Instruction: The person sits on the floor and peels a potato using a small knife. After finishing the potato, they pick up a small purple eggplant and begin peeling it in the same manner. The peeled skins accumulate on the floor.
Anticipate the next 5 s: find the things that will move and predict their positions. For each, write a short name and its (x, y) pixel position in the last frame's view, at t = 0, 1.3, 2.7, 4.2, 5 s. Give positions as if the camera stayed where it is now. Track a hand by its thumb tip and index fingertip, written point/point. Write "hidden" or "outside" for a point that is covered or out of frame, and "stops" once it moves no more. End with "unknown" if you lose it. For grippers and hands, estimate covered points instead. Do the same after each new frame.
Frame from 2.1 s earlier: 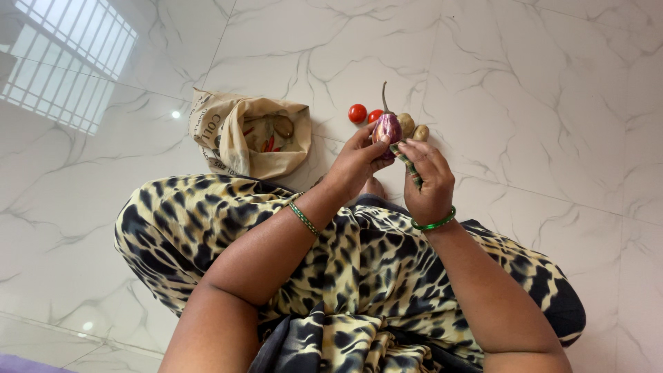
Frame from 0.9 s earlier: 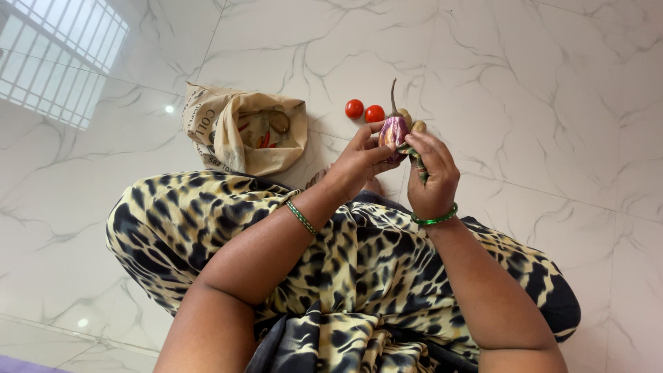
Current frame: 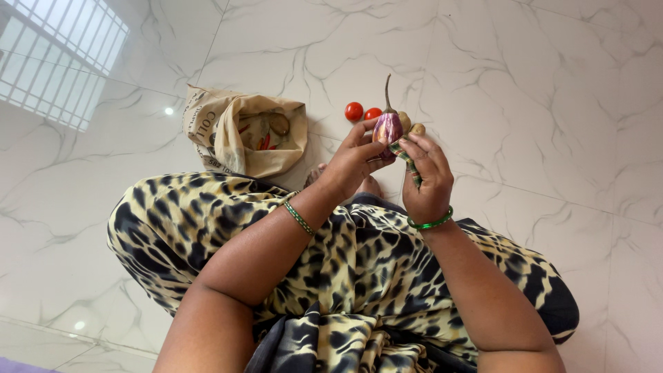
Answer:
small purple eggplant: (387, 133) (398, 146) (392, 141) (397, 144) (391, 142)
small green striped cloth: (410, 164) (424, 158) (422, 162) (422, 170) (416, 168)
left hand: (382, 142)/(383, 121) (398, 155)/(400, 128) (390, 150)/(387, 124) (396, 156)/(395, 129) (390, 153)/(389, 127)
right hand: (411, 157)/(403, 139) (421, 149)/(416, 134) (426, 163)/(413, 142) (417, 160)/(414, 148) (409, 155)/(405, 142)

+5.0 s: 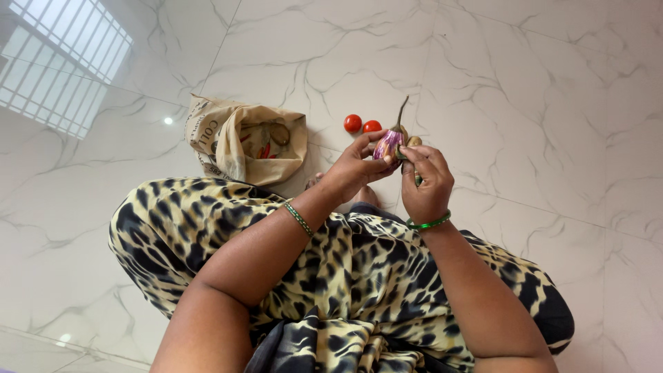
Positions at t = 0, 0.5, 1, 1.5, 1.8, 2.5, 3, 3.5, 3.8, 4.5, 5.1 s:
small purple eggplant: (390, 148) (393, 146) (406, 164) (384, 140) (401, 158) (393, 147) (391, 142) (401, 157) (388, 140) (400, 153) (405, 157)
small green striped cloth: (414, 173) (417, 174) (434, 165) (404, 178) (430, 167) (414, 171) (412, 173) (428, 164) (403, 178) (428, 163) (433, 165)
left hand: (389, 158)/(388, 134) (389, 155)/(389, 131) (407, 170)/(409, 152) (382, 146)/(383, 131) (402, 167)/(405, 144) (387, 152)/(394, 134) (384, 151)/(389, 132) (399, 166)/(400, 142) (384, 146)/(382, 132) (396, 163)/(397, 138) (403, 167)/(400, 144)
right hand: (407, 161)/(403, 148) (410, 161)/(406, 149) (427, 153)/(424, 141) (398, 167)/(394, 156) (425, 154)/(422, 141) (407, 160)/(406, 148) (405, 162)/(403, 148) (421, 151)/(417, 139) (398, 167)/(394, 154) (422, 153)/(418, 140) (427, 152)/(423, 141)

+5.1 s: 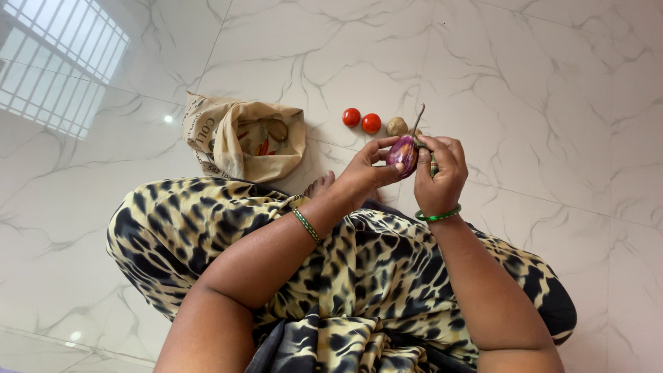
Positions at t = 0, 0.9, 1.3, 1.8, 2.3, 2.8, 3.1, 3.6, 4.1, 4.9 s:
small purple eggplant: (403, 154) (399, 152) (400, 154) (393, 149) (388, 148) (397, 155) (401, 158) (384, 144) (404, 157) (399, 155)
small green striped cloth: (431, 162) (420, 164) (427, 159) (417, 166) (412, 168) (423, 164) (428, 161) (408, 173) (432, 158) (426, 161)
left hand: (402, 165)/(398, 142) (399, 159)/(394, 143) (400, 163)/(395, 145) (393, 157)/(388, 141) (386, 152)/(384, 141) (398, 160)/(394, 146) (400, 162)/(396, 148) (388, 148)/(381, 139) (401, 160)/(400, 147) (395, 157)/(395, 145)
right hand: (425, 149)/(421, 138) (414, 154)/(410, 142) (420, 149)/(415, 138) (410, 154)/(406, 142) (406, 157)/(402, 145) (418, 152)/(413, 140) (421, 150)/(416, 139) (403, 162)/(398, 151) (426, 149)/(422, 138) (419, 154)/(414, 143)

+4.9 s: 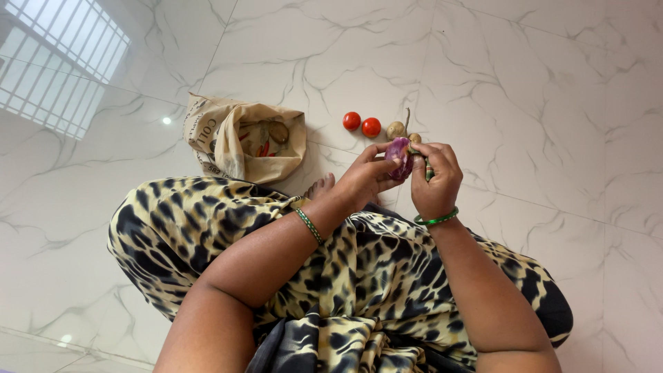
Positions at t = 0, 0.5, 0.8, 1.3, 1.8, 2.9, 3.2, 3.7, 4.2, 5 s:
small purple eggplant: (399, 157) (387, 149) (384, 142) (408, 162) (385, 133) (397, 160) (384, 138) (405, 163) (392, 149) (403, 159)
small green striped cloth: (426, 164) (411, 170) (400, 178) (435, 159) (406, 175) (420, 168) (404, 176) (432, 159) (416, 170) (432, 156)
left hand: (395, 159)/(395, 147) (387, 151)/(386, 140) (380, 146)/(385, 139) (403, 164)/(406, 151) (380, 134)/(382, 125) (401, 166)/(398, 153) (383, 143)/(379, 133) (403, 166)/(404, 152) (390, 148)/(392, 141) (399, 155)/(403, 148)
right hand: (419, 156)/(415, 145) (405, 159)/(400, 147) (394, 166)/(389, 154) (427, 149)/(422, 140) (396, 161)/(392, 150) (412, 157)/(406, 146) (397, 166)/(392, 153) (424, 151)/(421, 139) (409, 160)/(404, 147) (425, 148)/(420, 136)

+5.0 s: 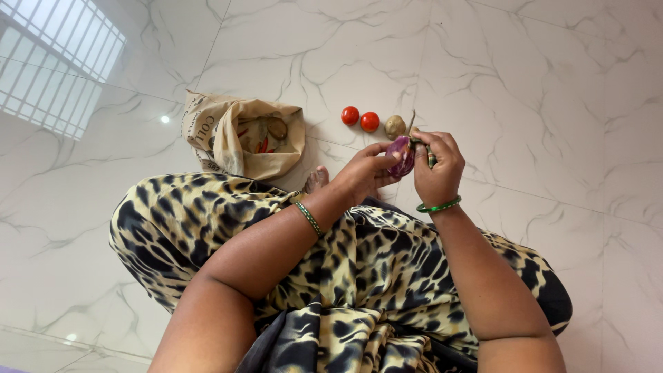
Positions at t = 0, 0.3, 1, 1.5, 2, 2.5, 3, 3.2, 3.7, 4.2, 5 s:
small purple eggplant: (400, 156) (400, 156) (385, 142) (400, 163) (379, 149) (399, 160) (380, 140) (391, 150) (392, 156) (390, 157) (381, 147)
small green striped cloth: (428, 153) (429, 152) (401, 175) (429, 155) (396, 178) (428, 159) (399, 175) (417, 165) (419, 163) (415, 171) (402, 177)
left hand: (396, 153)/(400, 146) (396, 153)/(399, 146) (380, 145)/(386, 138) (395, 160)/(398, 154) (372, 145)/(379, 142) (396, 159)/(397, 152) (375, 143)/(382, 139) (385, 150)/(392, 145) (391, 153)/(396, 151) (389, 155)/(395, 155) (377, 143)/(385, 145)
right hand: (421, 145)/(416, 133) (418, 143)/(413, 133) (397, 164)/(391, 151) (419, 148)/(415, 137) (389, 169)/(382, 155) (418, 151)/(414, 140) (391, 163)/(386, 152) (411, 154)/(406, 142) (410, 155)/(409, 143) (409, 161)/(404, 149) (394, 165)/(389, 152)

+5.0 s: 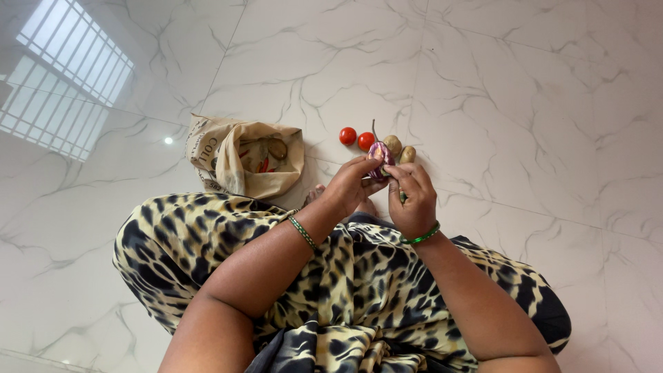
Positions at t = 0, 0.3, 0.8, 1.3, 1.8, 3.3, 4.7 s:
small purple eggplant: (380, 161) (396, 176) (392, 171) (384, 159) (404, 175) (395, 175) (389, 170)
small green striped cloth: (400, 190) (423, 175) (420, 174) (396, 195) (431, 169) (421, 173) (414, 177)
left hand: (376, 156)/(384, 158) (394, 171)/(402, 171) (391, 171)/(395, 167) (376, 158)/(383, 158) (393, 172)/(399, 170) (394, 169)/(400, 173) (384, 166)/(391, 166)
right hand: (392, 178)/(387, 166) (415, 167)/(412, 156) (410, 165)/(407, 156) (390, 183)/(383, 171) (421, 162)/(418, 151) (411, 164)/(409, 154) (406, 169)/(402, 157)

